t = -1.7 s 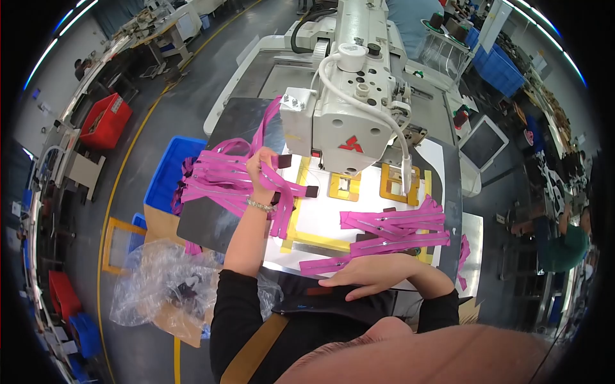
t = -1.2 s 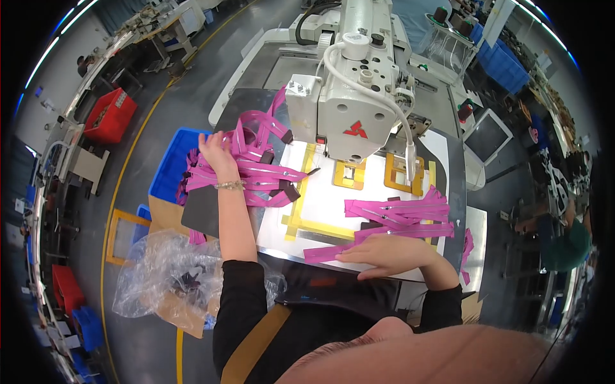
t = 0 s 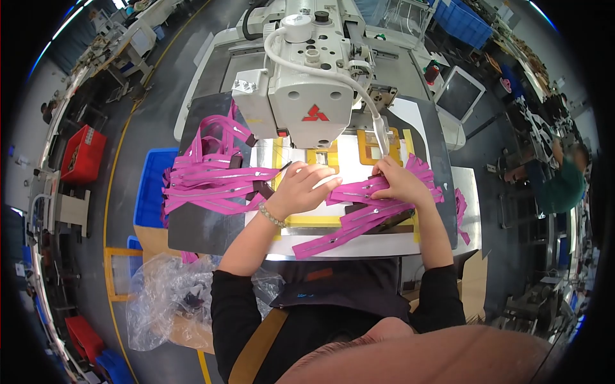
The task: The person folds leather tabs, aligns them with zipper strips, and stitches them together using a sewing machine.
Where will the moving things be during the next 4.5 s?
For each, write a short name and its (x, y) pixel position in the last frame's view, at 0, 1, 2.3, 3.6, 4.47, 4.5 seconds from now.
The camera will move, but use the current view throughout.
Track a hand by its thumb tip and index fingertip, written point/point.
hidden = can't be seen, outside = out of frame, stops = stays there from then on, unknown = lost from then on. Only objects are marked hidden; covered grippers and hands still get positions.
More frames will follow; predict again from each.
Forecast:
right hand: (373, 197)/(377, 174) (360, 223)/(352, 206) (359, 223)/(351, 206) (359, 216)/(359, 208) (353, 187)/(348, 183) (353, 189)/(348, 184)

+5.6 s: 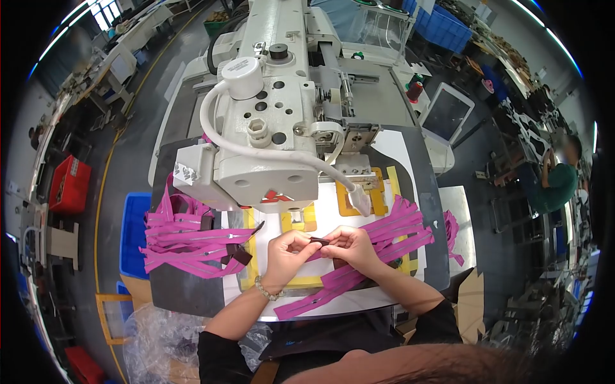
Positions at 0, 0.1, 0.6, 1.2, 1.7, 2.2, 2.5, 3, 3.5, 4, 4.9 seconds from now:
dark brown leather tab: (319, 241) (319, 240) (318, 239) (319, 241) (321, 241) (322, 240) (321, 239) (320, 241) (320, 242) (319, 242) (297, 217)
left hand: (316, 246)/(310, 246) (316, 246)/(311, 245) (318, 243)/(311, 245) (318, 245)/(310, 244) (318, 245)/(312, 248) (317, 244)/(312, 246) (316, 244)/(311, 247) (317, 254)/(313, 255) (319, 244)/(318, 246) (319, 242)/(318, 248) (297, 234)/(291, 216)
right hand: (323, 251)/(323, 243) (323, 250)/(323, 242) (321, 248)/(323, 241) (322, 250)/(323, 247) (324, 247)/(326, 245) (324, 246)/(326, 244) (323, 247)/(325, 244) (323, 247)/(329, 251) (322, 248)/(328, 252) (321, 249)/(327, 252) (299, 211)/(303, 217)

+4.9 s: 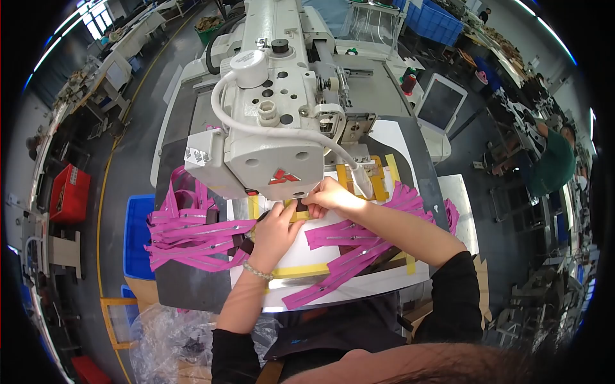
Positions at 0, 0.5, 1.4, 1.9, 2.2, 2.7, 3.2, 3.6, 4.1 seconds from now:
pink zipper strip: hidden hidden hidden (367, 228) (367, 220) (367, 217) (348, 195) (345, 196) (355, 196)
right hand: (303, 200)/(307, 206) (302, 200)/(307, 206) (326, 216)/(311, 207) (326, 216)/(316, 204) (363, 243)/(369, 233) (367, 228)/(366, 223) (334, 198)/(346, 201) (334, 202)/(339, 202) (409, 180)/(405, 165)

